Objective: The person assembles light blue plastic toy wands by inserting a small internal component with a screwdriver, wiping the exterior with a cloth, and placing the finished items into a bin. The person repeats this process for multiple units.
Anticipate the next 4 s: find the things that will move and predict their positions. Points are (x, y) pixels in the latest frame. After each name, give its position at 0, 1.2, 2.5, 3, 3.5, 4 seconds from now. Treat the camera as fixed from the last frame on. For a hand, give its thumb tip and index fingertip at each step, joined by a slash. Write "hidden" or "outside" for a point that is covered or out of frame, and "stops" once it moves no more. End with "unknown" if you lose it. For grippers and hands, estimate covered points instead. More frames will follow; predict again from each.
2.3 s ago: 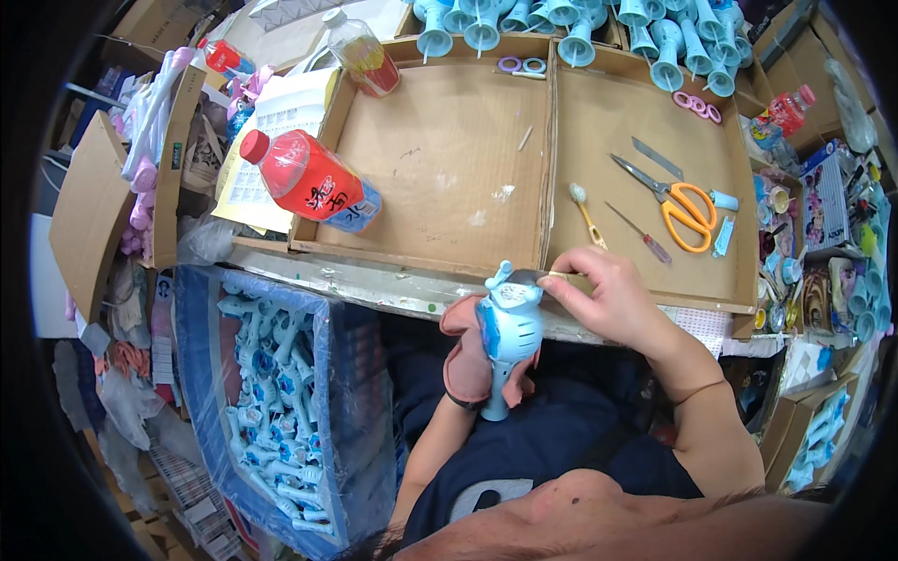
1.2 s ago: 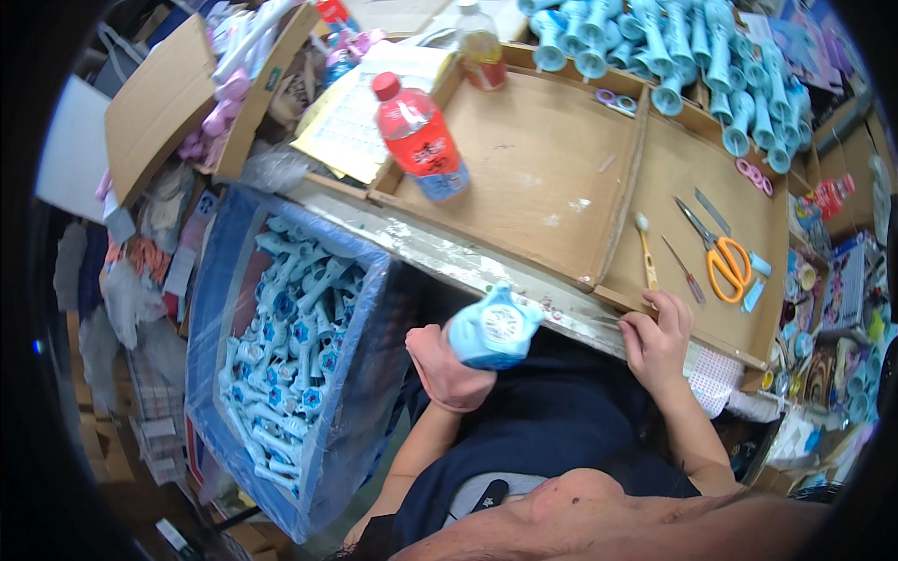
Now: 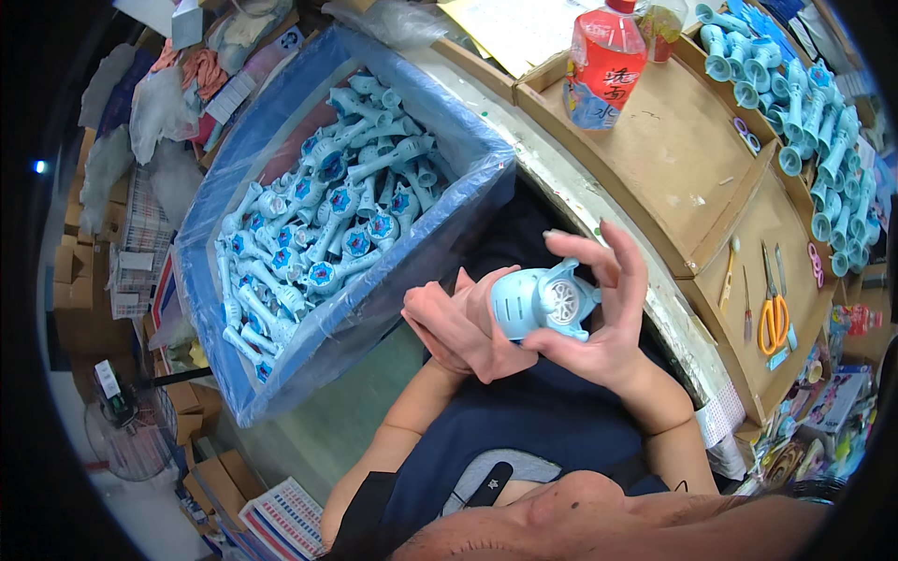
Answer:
light blue toy wand: (540, 303) (587, 264) (584, 236) (542, 280) (533, 280) (535, 287)
pink cloth: (463, 331) (511, 343) (525, 308) (477, 274) (476, 276) (484, 280)
left hand: (504, 301)/(504, 272) (545, 315)/(557, 308) (575, 287)/(582, 296) (486, 214)/(547, 209) (470, 214)/(540, 211) (458, 229)/(538, 223)
right hand: (522, 348)/(599, 219) (637, 175)/(643, 120) (601, 239)/(568, 233) (539, 309)/(534, 280) (529, 314)/(533, 284) (527, 319)/(547, 277)

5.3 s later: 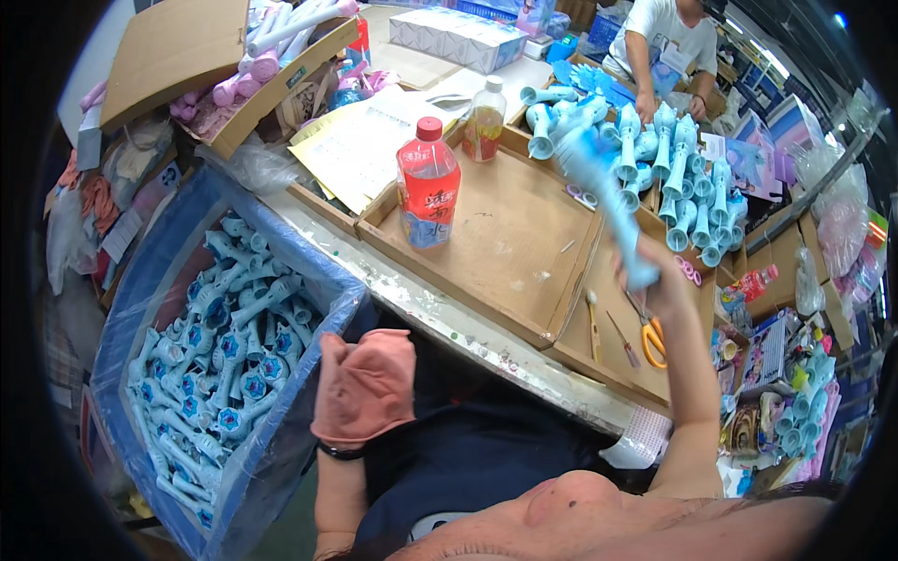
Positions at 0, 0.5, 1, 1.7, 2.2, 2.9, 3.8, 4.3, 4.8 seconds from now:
light blue toy wand: (603, 189) (639, 134) hidden hidden hidden hidden hidden hidden hidden
light blue toy wand: hidden hidden hidden hidden (212, 306) (380, 374) (365, 390) (395, 397) (423, 406)
pink cloth: (365, 386) (242, 479) (162, 424) (199, 417) (189, 422) (324, 384) (317, 365) (313, 387) (358, 388)
left hand: (340, 351)/(343, 348) (212, 469)/(229, 439) (134, 416)/(149, 395) (217, 399)/(201, 397) (173, 390)/(177, 384) (339, 359)/(328, 338) (310, 340)/(346, 324) (296, 337)/(358, 333) (396, 372)/(392, 368)
right hand: (645, 245)/(620, 247) (640, 151)/(653, 142) (362, 304)/(348, 307) (265, 367)/(256, 356) (231, 323)/(212, 295) (423, 431)/(418, 419) (390, 456)/(398, 449) (438, 443)/(440, 422) (460, 452)/(463, 429)

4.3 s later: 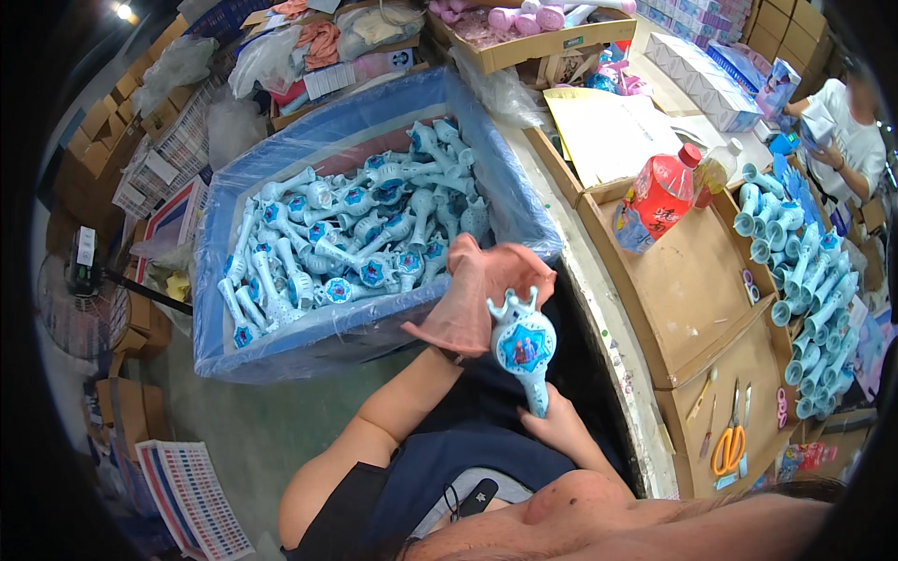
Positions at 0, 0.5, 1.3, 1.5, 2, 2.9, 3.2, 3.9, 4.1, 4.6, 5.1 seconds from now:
light blue toy wand: (526, 351) (538, 373) (552, 358) (556, 365) (526, 343) (553, 328) (610, 339) (606, 355) (603, 345) (596, 344) (595, 342)
pink cloth: (474, 297) (500, 324) (496, 331) (492, 340) (477, 298) (520, 359) (529, 403) (536, 397) (532, 383) (536, 398) (532, 384)
left hand: (491, 248)/(546, 279) (543, 331)/(540, 326) (538, 337)/(544, 308) (526, 344)/(534, 329) (490, 267)/(518, 288) (563, 372)/(560, 365) (578, 395)/(573, 390) (577, 356)/(563, 412) (576, 356)/(559, 393) (572, 372)/(556, 409) (579, 388)/(578, 399)
right hand: (518, 412)/(532, 396) (531, 431)/(545, 415) (549, 383)/(560, 370) (550, 383)/(557, 368) (531, 406)/(549, 392) (611, 341)/(609, 319) (661, 297)/(658, 275) (682, 311)/(656, 281) (661, 335)/(630, 306) (649, 336)/(598, 305) (614, 336)/(602, 325)

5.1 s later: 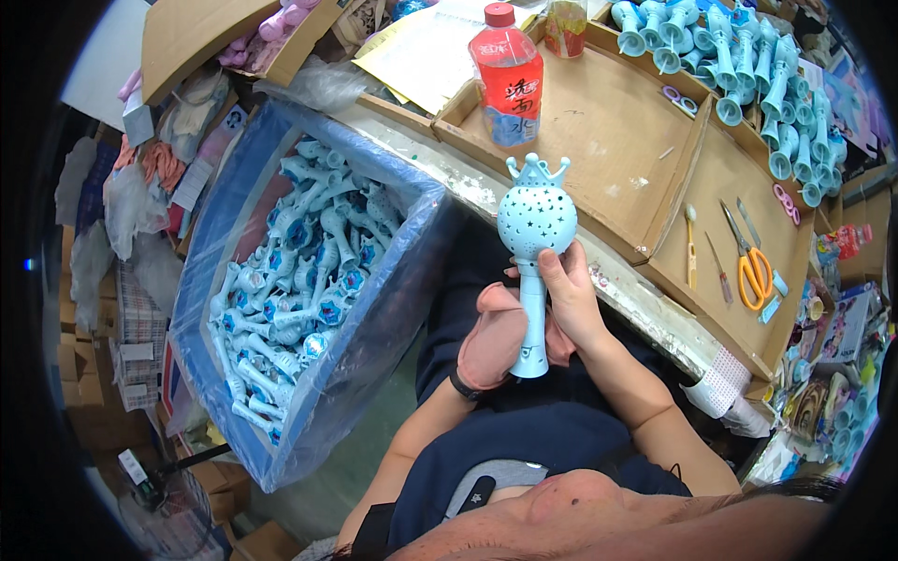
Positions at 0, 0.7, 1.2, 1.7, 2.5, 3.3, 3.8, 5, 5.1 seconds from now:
light blue toy wand: (535, 259) (526, 293) (519, 334) (550, 337) (524, 316) (550, 313) (533, 321) (549, 303) (552, 301)
pink cloth: (500, 337) (467, 314) (460, 304) (470, 331) (456, 316) (466, 326) (469, 310) (456, 315) (457, 312)
left hand: (549, 313)/(555, 323) (439, 258)/(522, 261) (483, 280)/(484, 285) (530, 308)/(562, 281) (487, 281)/(517, 292) (526, 299)/(544, 269) (502, 298)/(496, 282) (482, 301)/(492, 273) (479, 298)/(487, 271)
right hand: (544, 248)/(535, 237) (516, 326)/(530, 294) (535, 350)/(541, 324) (517, 344)/(507, 323) (537, 312)/(542, 293) (515, 340)/(510, 307) (545, 319)/(547, 298) (532, 344)/(525, 300) (531, 343)/(526, 303)

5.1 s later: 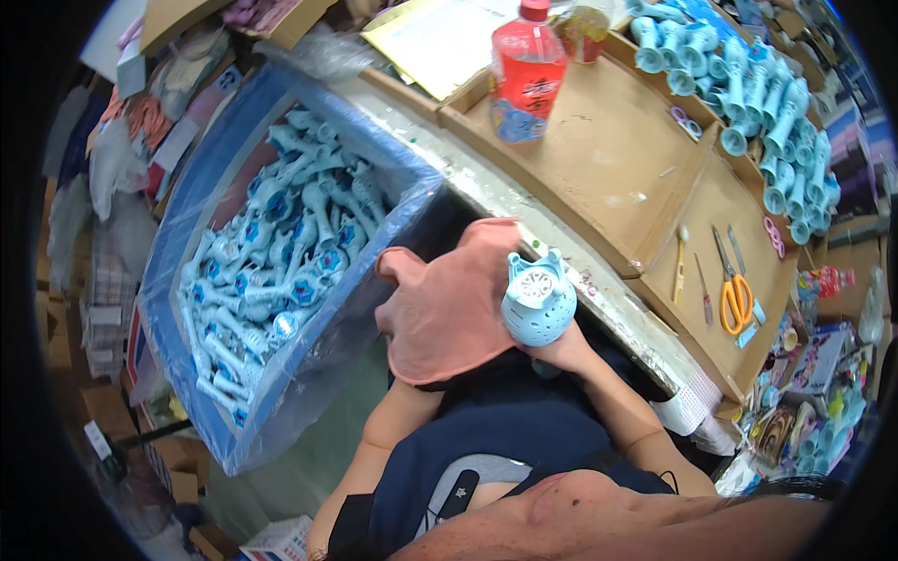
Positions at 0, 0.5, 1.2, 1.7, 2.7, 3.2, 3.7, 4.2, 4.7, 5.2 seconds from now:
light blue toy wand: (537, 304) (543, 299) (558, 326) (566, 323) (570, 316) (629, 273) (618, 257) stops
pink cloth: (448, 309) (508, 306) (514, 332) (523, 329) (517, 323) (549, 326) (547, 332) (531, 329) stops
small blade with yellowish taped grip: hidden hidden (650, 336) (656, 301) (651, 290) (699, 223) (695, 252) (623, 324) (620, 317) (641, 325)
left hand: (473, 297)/(481, 269) (533, 264)/(569, 289) (557, 319)/(564, 313) (565, 314)/(573, 309) (558, 269)/(593, 314) (579, 271)/(608, 333) (597, 286)/(608, 315) (557, 304)/(569, 269) (563, 309)/(554, 271) (556, 307)/(570, 287)
right hand: (513, 344)/(511, 303) (590, 339)/(598, 331) (630, 351)/(645, 330) (657, 309)/(663, 310) (668, 271)/(643, 275) (715, 215)/(696, 213) (697, 258)/(687, 246) (617, 318)/(631, 315) (617, 315)/(629, 315) (626, 315)/(639, 315)

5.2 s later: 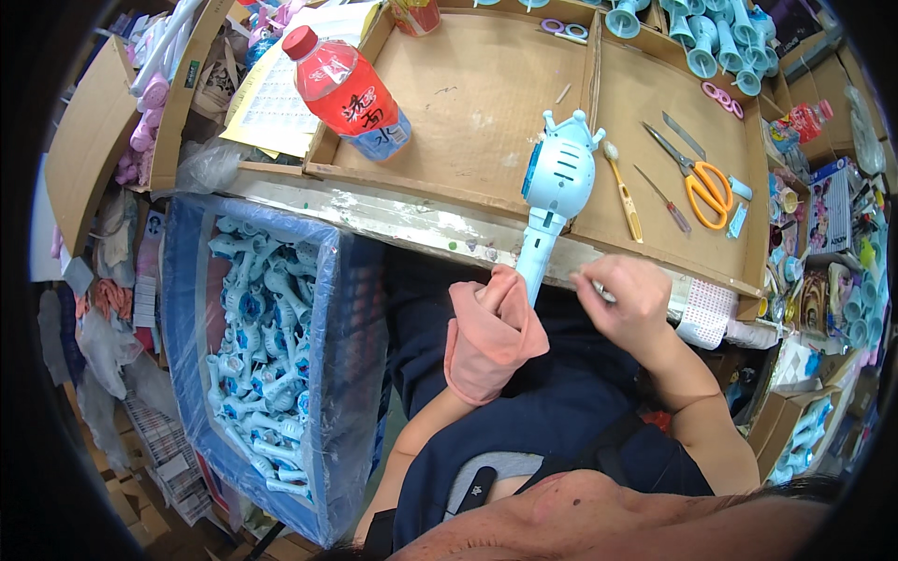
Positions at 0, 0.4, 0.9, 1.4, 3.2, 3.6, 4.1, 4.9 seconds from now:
light blue toy wand: (549, 213) (550, 213) (532, 218) (534, 217) (507, 210) (506, 206) (444, 305) (439, 300)
pink cloth: (491, 334) (492, 333) (488, 332) (489, 331) (491, 329) (458, 338) (416, 347) (409, 348)
small blade with yellowish taped grip: (592, 283) (593, 269) (575, 243) (572, 249) (588, 265) (606, 272) stops
left hand: (504, 295)/(503, 274) (498, 292)/(499, 280) (539, 297)/(544, 294) (542, 301)/(544, 294) (511, 292)/(507, 294) (472, 306)/(480, 306) (408, 301)/(431, 266) (431, 309)/(409, 269)
right hand: (575, 276)/(588, 272) (575, 263)/(589, 263) (579, 250)/(591, 246) (560, 257)/(572, 253) (586, 274)/(593, 262) (507, 218)/(491, 229) (464, 343)/(477, 314) (458, 351)/(470, 323)

